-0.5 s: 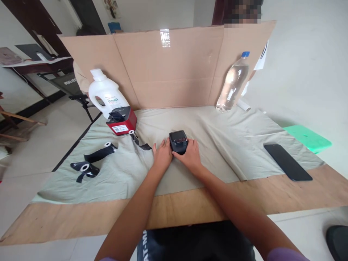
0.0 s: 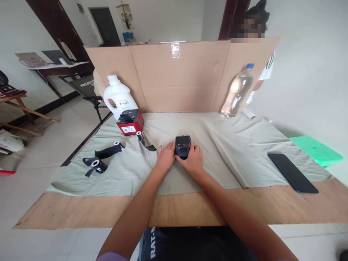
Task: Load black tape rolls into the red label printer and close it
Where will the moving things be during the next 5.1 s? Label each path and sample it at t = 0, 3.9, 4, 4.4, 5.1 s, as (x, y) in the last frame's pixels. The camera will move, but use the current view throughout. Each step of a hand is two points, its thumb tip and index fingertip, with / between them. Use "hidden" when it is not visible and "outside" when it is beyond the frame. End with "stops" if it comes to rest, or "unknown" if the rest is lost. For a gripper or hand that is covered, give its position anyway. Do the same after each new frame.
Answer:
left hand: (172, 152)/(176, 143) (174, 148)/(178, 145) (175, 148)/(177, 143) stops

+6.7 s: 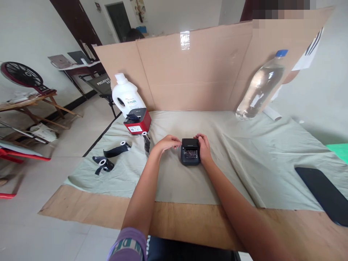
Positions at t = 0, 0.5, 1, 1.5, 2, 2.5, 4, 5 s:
black tape roll with white core: (146, 138) (146, 138) (146, 138) (146, 138) (146, 138) (146, 138) (190, 142) (191, 144)
black tape roll with white core: hidden hidden (190, 143) (149, 137) (123, 148) (124, 149) (130, 153) (130, 153)
left hand: (182, 145)/(181, 146) (185, 135)/(185, 136) (190, 149)/(190, 144) (153, 136)/(148, 133) (129, 147)/(124, 149) (133, 150)/(124, 149) (187, 143)/(191, 138) (188, 145)/(191, 141)
right hand: (199, 137)/(197, 136) (199, 137)/(196, 133) (200, 137)/(197, 133) (205, 135)/(204, 133) (203, 135)/(203, 134) stops

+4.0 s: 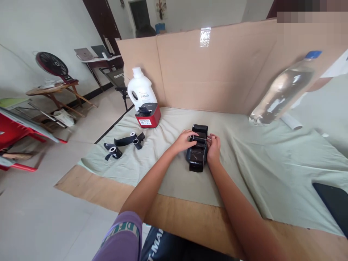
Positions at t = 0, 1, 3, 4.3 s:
left hand: (195, 142)/(199, 137) (195, 144)/(199, 140) (197, 155)/(193, 147) (192, 167)/(194, 164)

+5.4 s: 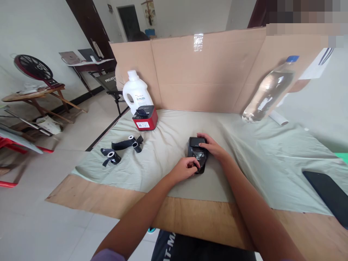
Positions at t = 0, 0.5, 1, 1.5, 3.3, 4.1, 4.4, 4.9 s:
small black label printer: (197, 152) (197, 153) (195, 153) (220, 132) (256, 134) stops
red and black label printer: (145, 118) (145, 118) (145, 118) (145, 118) (146, 117) (199, 138) stops
left hand: (195, 170)/(199, 169) (197, 171)/(200, 169) (189, 163)/(190, 144) (222, 145)/(215, 126) (139, 117)/(136, 116) (192, 146)/(186, 137) (191, 148)/(186, 139) (190, 150)/(186, 141)
right hand: (199, 145)/(196, 135) (199, 145)/(196, 136) (196, 140)/(200, 137) (235, 121)/(225, 116) (138, 121)/(150, 108) (198, 148)/(211, 131) (199, 150)/(212, 133) (200, 152)/(211, 135)

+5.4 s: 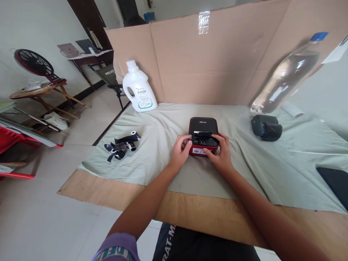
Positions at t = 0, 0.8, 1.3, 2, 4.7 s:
black tape roll with white core: (131, 146) (131, 146) (131, 146) (131, 146) (191, 121)
black tape roll with white core: hidden (203, 137) (202, 130) (146, 118) (148, 123)
left hand: (189, 140)/(191, 138) (186, 140)/(190, 137) (187, 140)/(192, 137) (190, 141)/(193, 137) (196, 128)/(196, 110)
right hand: (204, 148)/(211, 136) (216, 143)/(211, 135) (202, 135)/(201, 134) (145, 118)/(148, 113) unknown

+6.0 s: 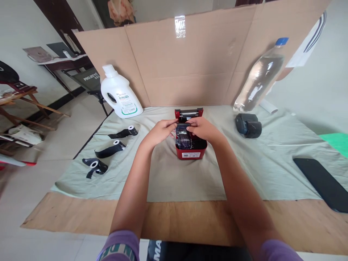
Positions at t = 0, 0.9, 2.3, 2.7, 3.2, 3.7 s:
black tape roll with white core: (183, 130) (190, 134) hidden hidden hidden hidden
left hand: (178, 126)/(183, 122) (190, 145)/(195, 144) (192, 151)/(194, 149) (185, 147)/(186, 144) (174, 141)/(179, 138) (174, 142)/(179, 138)
right hand: (188, 129)/(183, 129) (194, 135)/(191, 133) (204, 129)/(201, 123) (202, 134)/(200, 124) (202, 134)/(205, 122) (202, 134)/(204, 123)

